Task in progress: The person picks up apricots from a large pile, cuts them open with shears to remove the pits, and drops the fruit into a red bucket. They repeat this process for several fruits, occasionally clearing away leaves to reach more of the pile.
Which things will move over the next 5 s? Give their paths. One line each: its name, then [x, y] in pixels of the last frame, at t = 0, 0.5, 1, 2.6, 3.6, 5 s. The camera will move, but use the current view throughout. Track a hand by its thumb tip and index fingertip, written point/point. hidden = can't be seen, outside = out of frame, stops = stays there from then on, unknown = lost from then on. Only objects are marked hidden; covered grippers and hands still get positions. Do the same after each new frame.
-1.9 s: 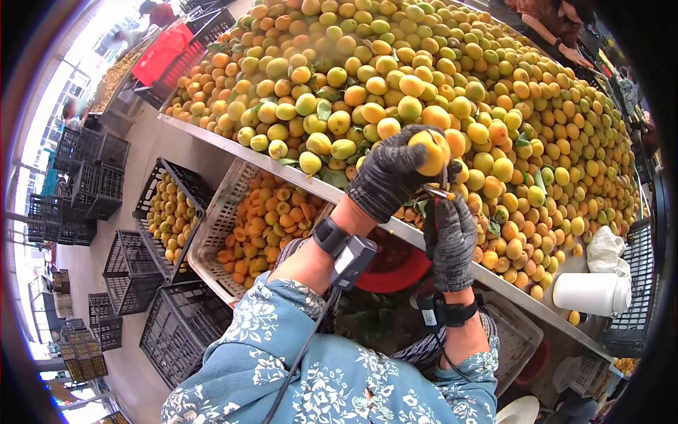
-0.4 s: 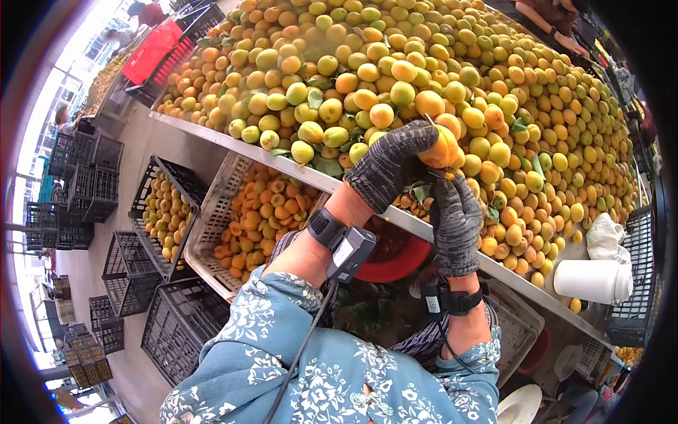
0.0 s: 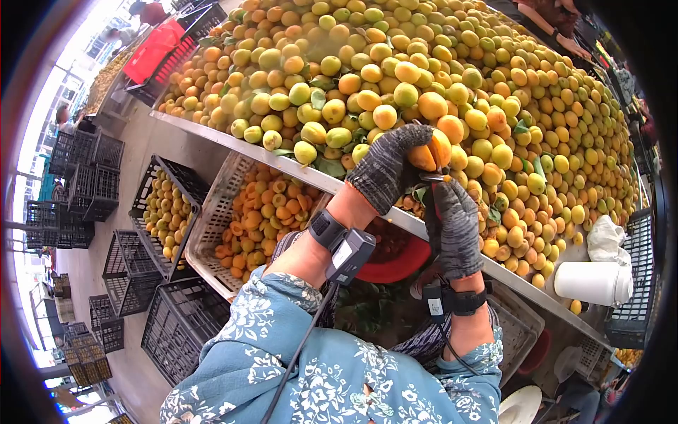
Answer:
curved knife with red handle: [438, 178] [483, 166] [517, 178] [374, 249] [487, 170] [436, 182]
orange apricot: [430, 151] [441, 182] [434, 165] [259, 176] hidden hidden
yellow-green apricot: hidden hidden hidden hidden [403, 128] [425, 149]
left hand: [415, 130]/[429, 131] [451, 162]/[448, 149] [435, 154]/[459, 145] [260, 197]/[265, 160] [410, 147]/[398, 121] [419, 162]/[421, 134]
right hand: [431, 194]/[433, 183] [466, 186]/[467, 163] [498, 185]/[486, 167] [383, 249]/[378, 236] [471, 179]/[466, 171] [442, 187]/[431, 184]

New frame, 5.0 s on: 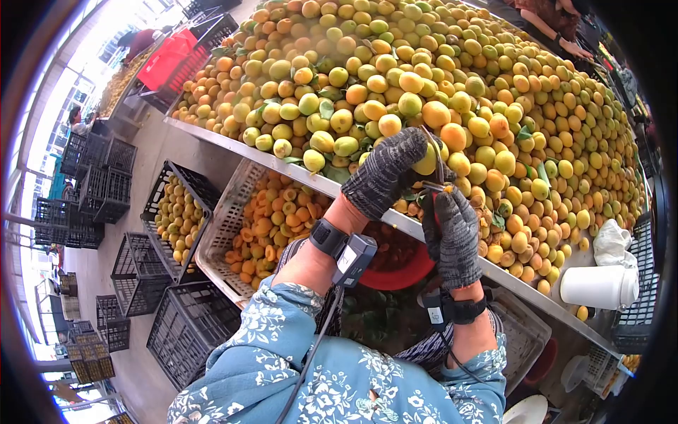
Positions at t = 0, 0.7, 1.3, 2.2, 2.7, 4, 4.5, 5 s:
yellow-green apricot: [427, 156] [438, 161] [424, 150] [426, 145] [441, 158] [420, 154] [428, 159] [431, 165]
left hand: [421, 168]/[423, 142] [440, 149]/[446, 143] [413, 136]/[429, 139] [415, 144]/[421, 134] [441, 157]/[449, 150] [411, 136]/[426, 136] [443, 163]/[435, 156] [425, 151]/[433, 133]
right hand: [443, 191]/[433, 189] [434, 198]/[431, 195] [431, 198]/[427, 196] [428, 219]/[429, 199] [439, 205]/[440, 187] [423, 198]/[421, 190] [427, 211]/[430, 191] [431, 192]/[428, 184]

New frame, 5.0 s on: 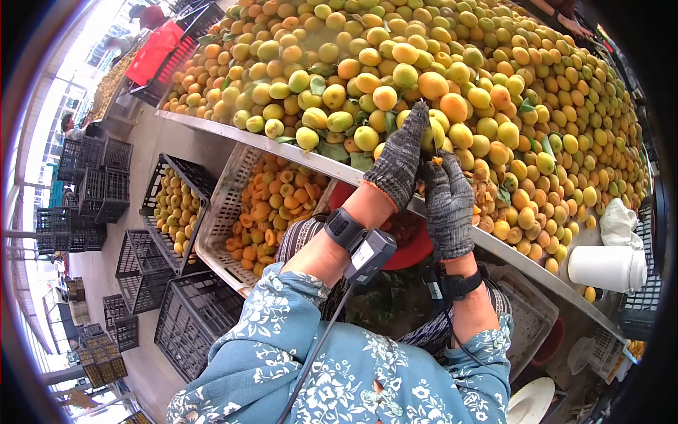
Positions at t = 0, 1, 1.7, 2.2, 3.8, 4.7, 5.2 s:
curved knife with red handle: [435, 158] [434, 160] [418, 159] [421, 152] [509, 139] [574, 164] [573, 165]
yellow-green apricot: [430, 135] [418, 129] [407, 132] [414, 132] [466, 162] [467, 185] [473, 183]
left hand: [422, 120]/[431, 102] [420, 116]/[429, 109] [413, 125]/[418, 116] [418, 120]/[419, 112] [454, 158]/[466, 134] [464, 200]/[484, 181] [471, 219]/[491, 211]
right hand: [432, 164]/[428, 156] [424, 167]/[419, 167] [419, 167]/[425, 160] [414, 175]/[411, 158] [487, 164]/[476, 136] [555, 150]/[545, 146] [540, 149]/[537, 142]

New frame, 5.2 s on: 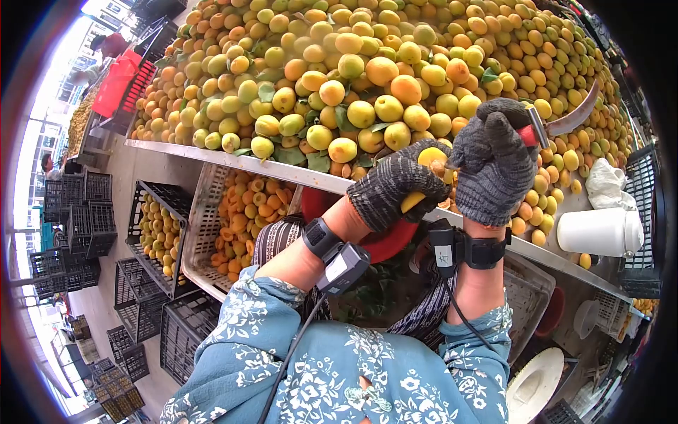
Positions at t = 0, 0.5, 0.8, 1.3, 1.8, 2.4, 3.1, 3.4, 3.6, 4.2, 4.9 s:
curved knife with red handle: [537, 129] [526, 125] [528, 123] [527, 122] [501, 121] [524, 123] [443, 124] [378, 193] [389, 172] [411, 154] [408, 151]
yellow-green apricot: [429, 166] [428, 180] [427, 176] [425, 184] [421, 188] [426, 185] [388, 144] [281, 127] [217, 182] hidden hidden
left hand: [433, 205]/[452, 193] [437, 182]/[442, 145] [435, 168]/[440, 144] [446, 182]/[450, 160] [438, 201]/[445, 158] [447, 192]/[453, 168] [388, 140]/[385, 107] [269, 112]/[285, 103] [205, 160]/[224, 165] [191, 130]/[190, 125] [210, 100]/[203, 89]
right hand: [494, 117]/[491, 110] [498, 110]/[486, 111] [498, 110]/[488, 111] [484, 119]/[480, 112] [457, 119]/[457, 116] [485, 116]/[480, 111] [412, 148]/[410, 140] [372, 218]/[367, 211] [376, 201]/[367, 179] [390, 175]/[388, 158] [386, 172]/[385, 153]

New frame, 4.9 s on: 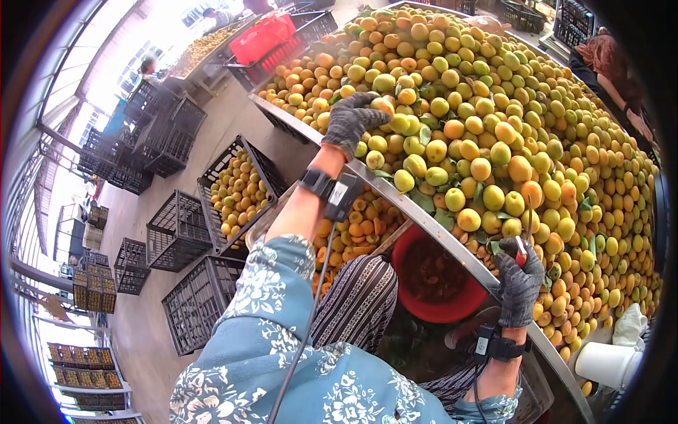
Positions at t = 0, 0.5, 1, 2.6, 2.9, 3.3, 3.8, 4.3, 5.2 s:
curved knife with red handle: [522, 247] [522, 231] [516, 237] [519, 229] [518, 233] [514, 227] [531, 229] [524, 231] [525, 234]
yellow apricot with orange blush: [381, 108] [504, 176] [502, 186] [519, 207] [522, 210] [519, 203] [534, 205] [528, 204] [528, 211]
left hand: [383, 115]/[378, 100] [511, 203]/[516, 162] [512, 219]/[512, 168] [523, 202]/[526, 203] [529, 207]/[529, 205] [522, 183]/[524, 190] [534, 197]/[539, 206] [534, 201]/[533, 199] [531, 203]/[536, 201]
right hand: [501, 255]/[505, 241] [524, 239]/[513, 231] [519, 244]/[509, 234] [513, 236]/[504, 232] [502, 252]/[507, 234] [496, 254]/[507, 233] [523, 244]/[521, 234] [504, 255]/[513, 235] [505, 256]/[517, 236]

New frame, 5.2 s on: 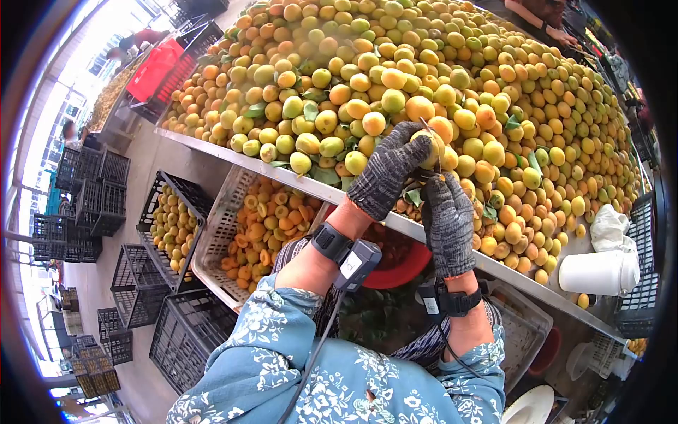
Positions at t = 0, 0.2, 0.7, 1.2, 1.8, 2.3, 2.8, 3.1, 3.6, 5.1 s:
curved knife with red handle: [439, 173] [436, 171] [427, 178] [436, 168] [426, 175] [420, 180] [406, 180] [403, 178] [417, 174] [475, 162]
yellow apricot with orange blush: [427, 148] [426, 148] [412, 135] [430, 147] [415, 148] [404, 150] [397, 159] [399, 161] [411, 158] [445, 169]
left hand: [426, 139]/[436, 135] [423, 144]/[429, 138] [392, 122]/[407, 125] [422, 142]/[433, 142] [419, 142]/[419, 133] [415, 160]/[420, 138] [397, 146]/[407, 138] [403, 142]/[405, 135] [410, 143]/[413, 135] [445, 179]/[450, 160]
right hand: [425, 203]/[429, 178] [425, 201]/[423, 178] [417, 208]/[417, 185] [430, 186]/[422, 177] [422, 187]/[426, 180] [416, 197]/[416, 184] [404, 191]/[414, 178] [400, 190]/[410, 174] [408, 195]/[407, 181] [458, 168]/[456, 156]

